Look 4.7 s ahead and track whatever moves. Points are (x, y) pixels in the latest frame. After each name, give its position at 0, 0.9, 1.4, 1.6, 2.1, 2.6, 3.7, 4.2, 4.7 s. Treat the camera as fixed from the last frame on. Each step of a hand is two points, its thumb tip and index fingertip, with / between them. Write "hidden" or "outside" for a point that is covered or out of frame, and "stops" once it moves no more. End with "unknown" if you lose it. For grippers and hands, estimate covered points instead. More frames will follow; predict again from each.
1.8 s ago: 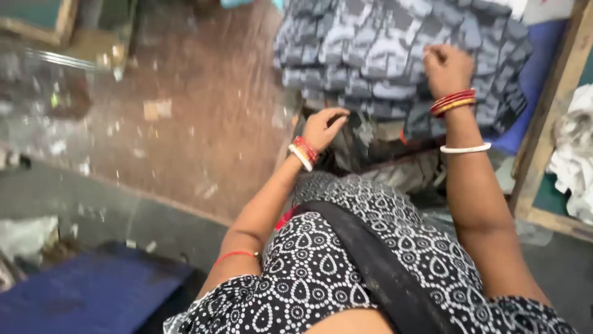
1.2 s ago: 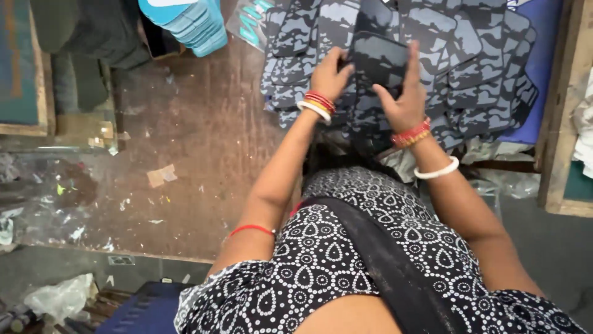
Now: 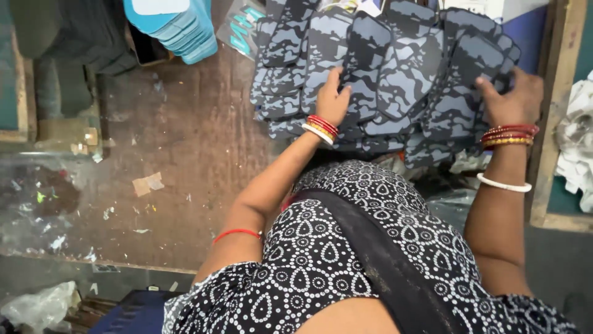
thin stack of camouflage fabric pieces: (471, 83) (559, 88) (518, 113) (491, 98) (485, 120) (489, 105) (487, 89) (469, 94) (480, 116)
left hand: (350, 87)/(342, 69) (377, 89)/(367, 72) (403, 92)/(394, 79) (414, 103)/(415, 91) (407, 86)/(412, 81) (415, 76)/(428, 74) (432, 83)/(430, 87) (445, 87)/(444, 80) (462, 115)/(455, 98)
right hand: (478, 88)/(512, 74) (560, 72)/outside (528, 93)/(545, 45) (505, 98)/(505, 68) (481, 127)/(496, 95) (493, 132)/(507, 90) (564, 94)/(563, 91) (476, 95)/(490, 55) (506, 90)/(500, 80)

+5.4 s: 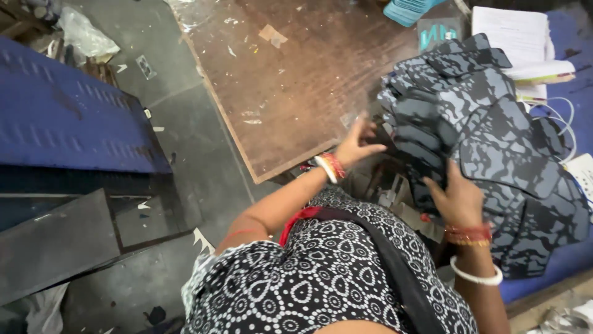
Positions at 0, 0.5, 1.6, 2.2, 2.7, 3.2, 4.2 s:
thin stack of camouflage fabric pieces: (424, 144) (322, 108) (315, 112) (323, 92) (333, 84) stops
left hand: (382, 149)/(366, 112) (317, 124)/(322, 87) (291, 125)/(291, 109) (304, 99)/(307, 77) (310, 126)/(310, 110) (334, 148)/(339, 141) (467, 172)/(476, 156)
right hand: (427, 179)/(450, 163) (341, 120)/(338, 100) (354, 130)/(357, 113) (356, 121)/(364, 114) (354, 113)/(356, 114) (361, 146)/(360, 144) (481, 193)/(501, 194)

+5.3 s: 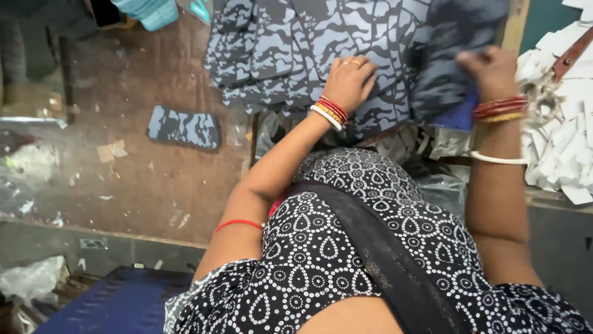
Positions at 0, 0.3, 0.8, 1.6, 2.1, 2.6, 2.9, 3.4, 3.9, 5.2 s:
thick stack of camouflage fabric pieces: (452, 58) (436, 57) (474, 53) (390, 60) (357, 35) (487, 74) (450, 33) (265, 147) (218, 195) (214, 193)
left hand: (371, 82)/(373, 70) (374, 79)/(381, 48) (374, 81)/(380, 50) (342, 65)/(342, 36) (339, 67)/(342, 36) (345, 62)/(344, 31) (422, 82)/(399, 41) (249, 172)/(195, 173) (231, 212)/(204, 192) (216, 215)/(176, 210)
right hand: (468, 65)/(483, 51) (450, 54)/(458, 69) (484, 56)/(503, 50) (402, 60)/(431, 43) (350, 72)/(377, 49) (505, 70)/(515, 37) (429, 93)/(436, 57) (305, 159)/(287, 126) (228, 184)/(207, 183) (244, 179)/(221, 161)

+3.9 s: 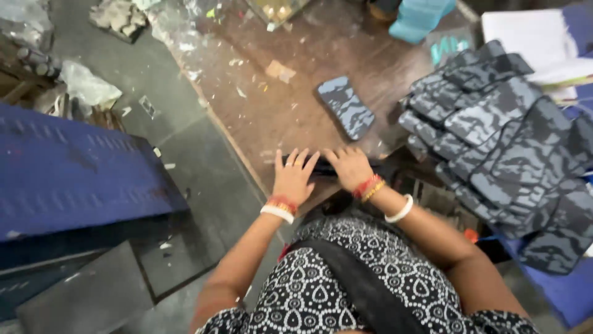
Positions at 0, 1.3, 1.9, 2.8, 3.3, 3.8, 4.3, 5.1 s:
thick stack of camouflage fabric pieces: (324, 165) (319, 161) (323, 163) (328, 157) (325, 149) stops
small orange tag on a blue cord: (471, 236) (471, 236) (471, 236) (471, 236) (471, 236) (471, 236) (471, 236) (481, 214)
left hand: (314, 185)/(318, 153) (298, 176)/(279, 145) (304, 178)/(283, 142) (318, 164)/(330, 127) (306, 166)/(324, 129) (305, 171)/(318, 140) (308, 169)/(318, 139) (313, 170)/(321, 141)
right hand: (335, 166)/(325, 150) (343, 174)/(347, 146) (347, 175)/(360, 134) (341, 169)/(332, 136) (342, 160)/(329, 140) (386, 179)/(391, 175) (471, 242)/(471, 239) (492, 220)/(484, 218)

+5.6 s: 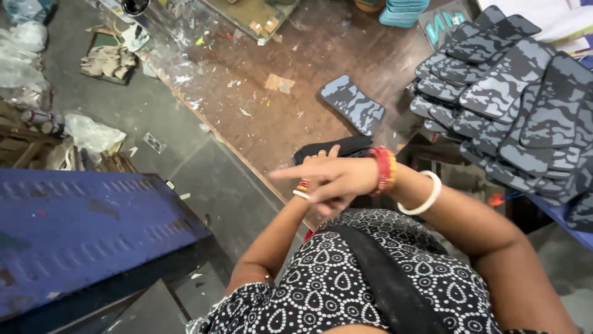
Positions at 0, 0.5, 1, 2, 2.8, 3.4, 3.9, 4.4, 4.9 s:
thick stack of camouflage fabric pieces: (335, 151) (338, 154) (339, 156) (336, 163) (332, 164) (336, 155) (335, 155) stops
left hand: (344, 178)/(335, 144) (338, 166)/(335, 145) (334, 175)/(336, 145) (323, 166)/(332, 145) (314, 179)/(317, 156) (319, 173)/(291, 141) (325, 151)/(324, 140) (321, 147)/(320, 139) (320, 139)/(318, 140)
right hand: (313, 196)/(277, 169) (325, 197)/(312, 198) (366, 190)/(360, 188) (350, 159)/(334, 137) (357, 167)/(342, 149) (360, 165)/(365, 129) (359, 152)/(360, 133) (355, 185)/(346, 178) (343, 177)/(335, 172)

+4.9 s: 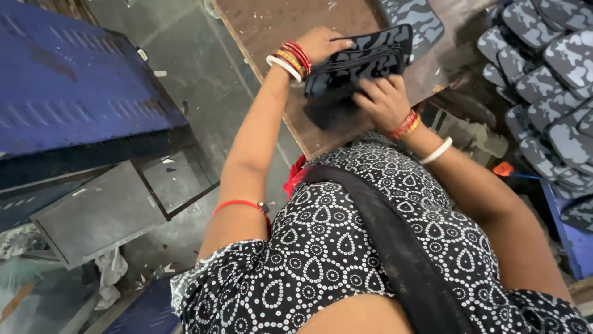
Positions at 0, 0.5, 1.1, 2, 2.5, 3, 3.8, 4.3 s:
thick stack of camouflage fabric pieces: (357, 72) (357, 65) (360, 75) (359, 68) (365, 66) (368, 66) (359, 81) (363, 78)
left hand: (350, 43)/(344, 43) (350, 41)/(340, 44) (350, 44)/(345, 47) (354, 39)/(351, 44) (345, 56)/(358, 31) (353, 69)/(359, 29) (356, 61)/(360, 55) (353, 69)/(352, 61)
right hand: (364, 101)/(356, 93) (366, 88)/(365, 76) (371, 113)/(364, 92) (371, 87)/(374, 75) (369, 98)/(370, 81) (376, 93)/(371, 84) (377, 107)/(367, 88) (374, 104)/(367, 83)

